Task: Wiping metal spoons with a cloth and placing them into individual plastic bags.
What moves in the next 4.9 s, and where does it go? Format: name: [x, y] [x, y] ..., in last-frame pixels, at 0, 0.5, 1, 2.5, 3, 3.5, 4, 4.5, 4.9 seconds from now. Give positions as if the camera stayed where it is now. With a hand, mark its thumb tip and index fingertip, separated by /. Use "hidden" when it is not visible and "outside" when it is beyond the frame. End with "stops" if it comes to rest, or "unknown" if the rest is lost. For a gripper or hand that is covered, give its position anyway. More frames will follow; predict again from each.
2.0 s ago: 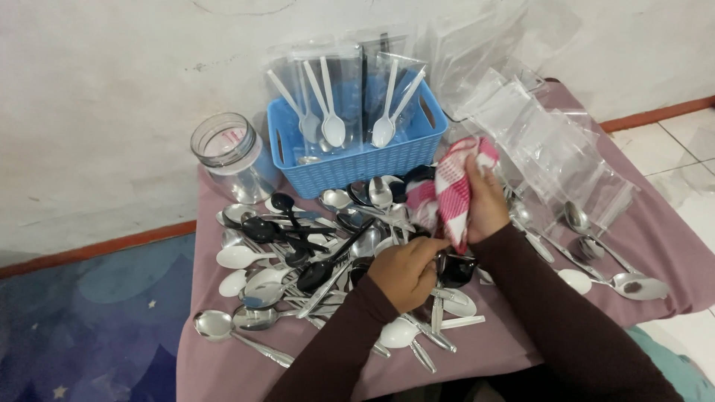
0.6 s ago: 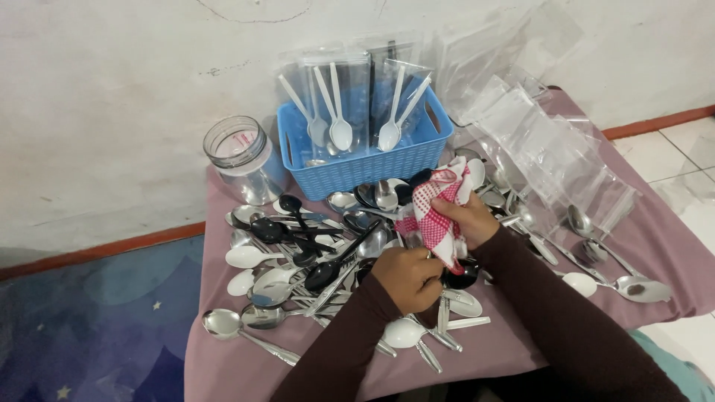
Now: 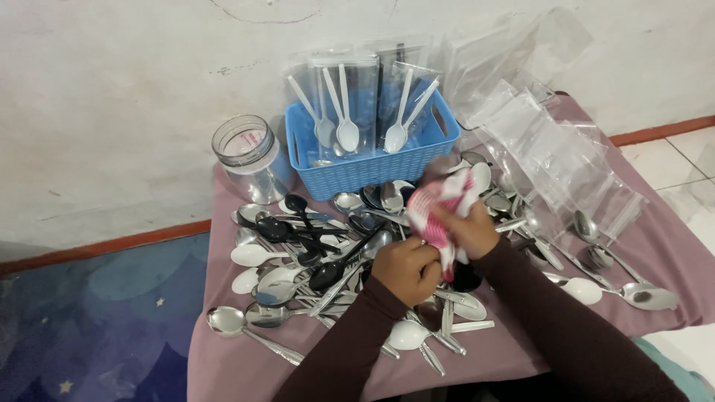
pink and white checked cloth: [438, 210] [469, 192] [463, 193] [434, 215] [488, 181] [498, 186] [469, 201] [466, 203] [494, 201]
pair of metal spoons: [433, 207] [444, 235] [437, 228] [404, 202] [427, 190] [433, 190] [442, 203] [456, 228] [470, 247]
left hand: [434, 261]/[433, 269] [440, 275]/[435, 284] [432, 261]/[452, 242] [403, 226]/[406, 195] [404, 222]/[414, 202] [408, 226]/[419, 211] [427, 233]/[432, 232] [435, 249]/[436, 242] [439, 260]/[442, 254]
right hand: [423, 208]/[429, 193] [474, 163]/[476, 164] [456, 171]/[467, 172] [415, 224]/[425, 183] [484, 173]/[500, 151] [502, 151]/[486, 149] [456, 181]/[466, 164] [462, 192]/[445, 185] [487, 178]/[469, 187]

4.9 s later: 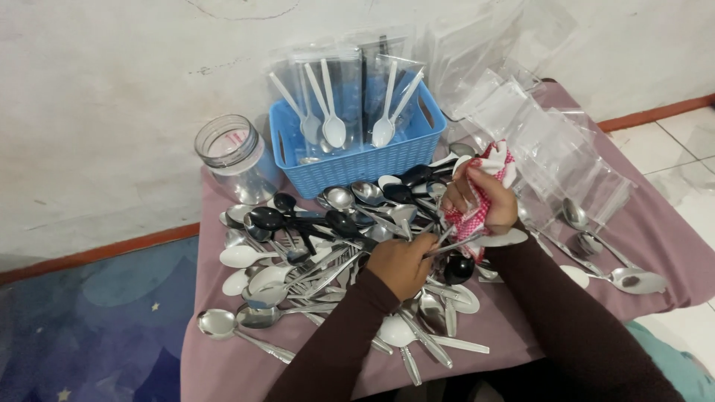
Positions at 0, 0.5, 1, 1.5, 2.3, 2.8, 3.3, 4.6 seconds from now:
pink and white checked cloth: [483, 192] [499, 187] [480, 188] [477, 186] [470, 196] [481, 191] [497, 190] [454, 214]
pair of metal spoons: [460, 239] [454, 228] [424, 201] [435, 220] [442, 219] [443, 222] [424, 200] [429, 197]
left hand: [431, 253]/[433, 248] [427, 251]/[430, 246] [413, 235]/[409, 229] [427, 246]/[418, 247] [428, 247]/[424, 242] [427, 251]/[427, 237] [412, 237]/[413, 230] [419, 239]/[420, 234]
right hand: [475, 169]/[458, 178] [489, 172]/[524, 169] [540, 159]/[506, 126] [489, 155]/[488, 148] [497, 158]/[490, 150] [503, 158]/[512, 151] [524, 187]/[553, 183] [434, 183]/[425, 172]

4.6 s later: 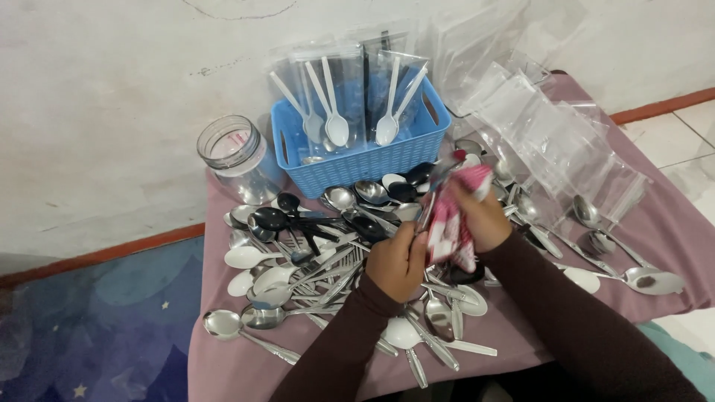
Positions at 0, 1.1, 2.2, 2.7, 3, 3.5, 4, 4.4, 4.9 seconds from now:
pink and white checked cloth: [456, 214] [445, 197] stops
pair of metal spoons: [432, 195] [383, 173] [339, 187] [407, 191] [433, 192] [452, 184] [450, 177] [451, 182] [437, 193]
clear zip bag: [547, 140] [547, 140] [399, 164] [399, 173] [399, 179] [393, 186] [379, 200] [378, 205] [354, 222]
left hand: [423, 238]/[423, 233] [378, 214]/[391, 210] [371, 213]/[356, 193] [395, 219]/[400, 205] [407, 224]/[412, 194] [399, 219]/[382, 203] [360, 223]/[356, 225] [330, 203]/[324, 173] [430, 258]/[391, 178]
right hand: [437, 181]/[428, 170] [517, 156]/[521, 121] [401, 245]/[392, 251] [398, 231]/[391, 217] [408, 204]/[403, 209] [437, 180]/[429, 188] [431, 185]/[435, 186] [432, 194]/[433, 194] [417, 216]/[419, 210]

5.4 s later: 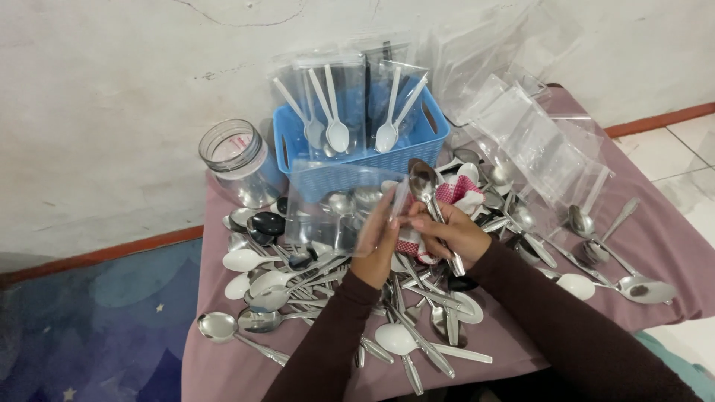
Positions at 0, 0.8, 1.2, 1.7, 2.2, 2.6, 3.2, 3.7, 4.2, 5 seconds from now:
pair of metal spoons: [432, 207] [430, 216] [422, 229] [419, 237] [408, 251] [415, 249] [414, 245] [413, 242] [378, 209] [357, 207]
clear zip bag: [344, 210] [354, 226] [364, 273] [321, 257] [291, 219] [335, 200] [335, 197] [335, 177] [311, 194] [341, 200]
left hand: [400, 221]/[395, 187] [422, 239]/[409, 203] [432, 268]/[409, 206] [426, 264]/[346, 201] [318, 208]/[298, 190] [405, 242]/[379, 185] [384, 222]/[382, 195] [393, 231]/[385, 192] [346, 202]/[349, 200] [400, 221]/[403, 218]
right hand: [415, 225]/[411, 215] [412, 239]/[402, 226] [420, 245]/[412, 251] [412, 245]/[407, 249] [403, 238]/[381, 265] [406, 247]/[404, 272] [404, 254]/[388, 252] [414, 250]/[394, 252] [414, 227]/[398, 214] [420, 211]/[423, 207]

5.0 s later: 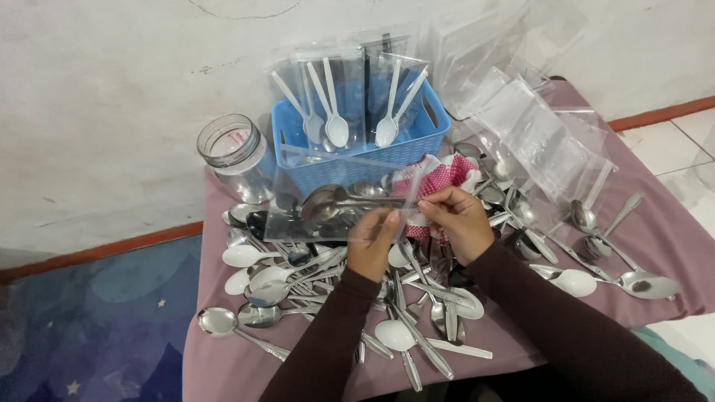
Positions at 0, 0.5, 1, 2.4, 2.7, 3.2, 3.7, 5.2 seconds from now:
pair of metal spoons: [357, 202] [335, 203] [329, 208] [330, 209] [327, 208] [319, 212] [385, 250] [421, 139]
clear zip bag: [341, 195] [333, 197] [329, 204] [327, 209] [324, 210] [321, 211] [374, 247] [413, 140]
left hand: [400, 217]/[404, 214] [390, 207]/[395, 194] [392, 217]/[390, 210] [392, 217]/[395, 226] [385, 215]/[387, 222] [393, 217]/[396, 217] [443, 243]/[423, 199] [374, 205]/[365, 194]
right hand: [421, 206]/[424, 202] [422, 211]/[420, 178] [420, 243]/[409, 185] [394, 254]/[393, 191] [403, 257]/[402, 190] [404, 245]/[402, 197] [428, 205]/[422, 181] [444, 152]/[436, 160]

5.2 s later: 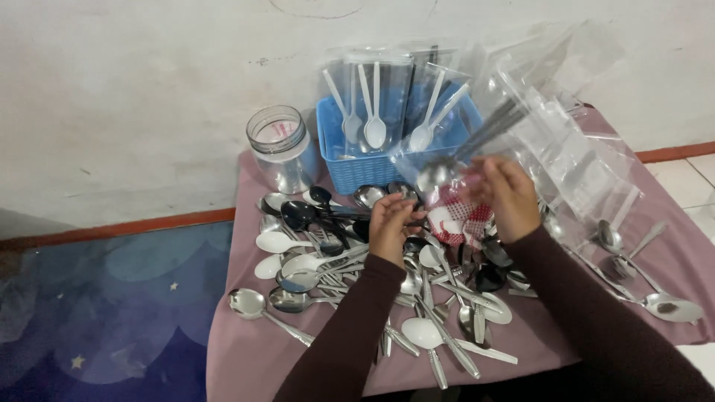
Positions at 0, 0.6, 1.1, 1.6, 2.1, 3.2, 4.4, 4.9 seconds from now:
pair of metal spoons: [469, 145] [349, 121] [348, 127] [348, 127] [348, 127] [370, 105] [398, 122] [397, 119]
clear zip bag: [469, 143] [360, 115] [355, 120] [355, 120] [355, 120] [367, 104] [411, 117] [402, 113]
left hand: [408, 206]/[399, 195] [415, 212]/[407, 201] [445, 230]/[441, 217] [453, 250]/[449, 230] [441, 243]/[439, 245] [353, 123]/[329, 92] [400, 127]/[400, 123] [391, 122]/[384, 115]
right hand: [489, 160]/[478, 167] [380, 125]/[379, 122] [383, 128]/[393, 89] [397, 130]/[392, 114] [424, 206]/[414, 208] [409, 110]/[403, 98] [396, 116]/[398, 108] [407, 100]/[407, 96]

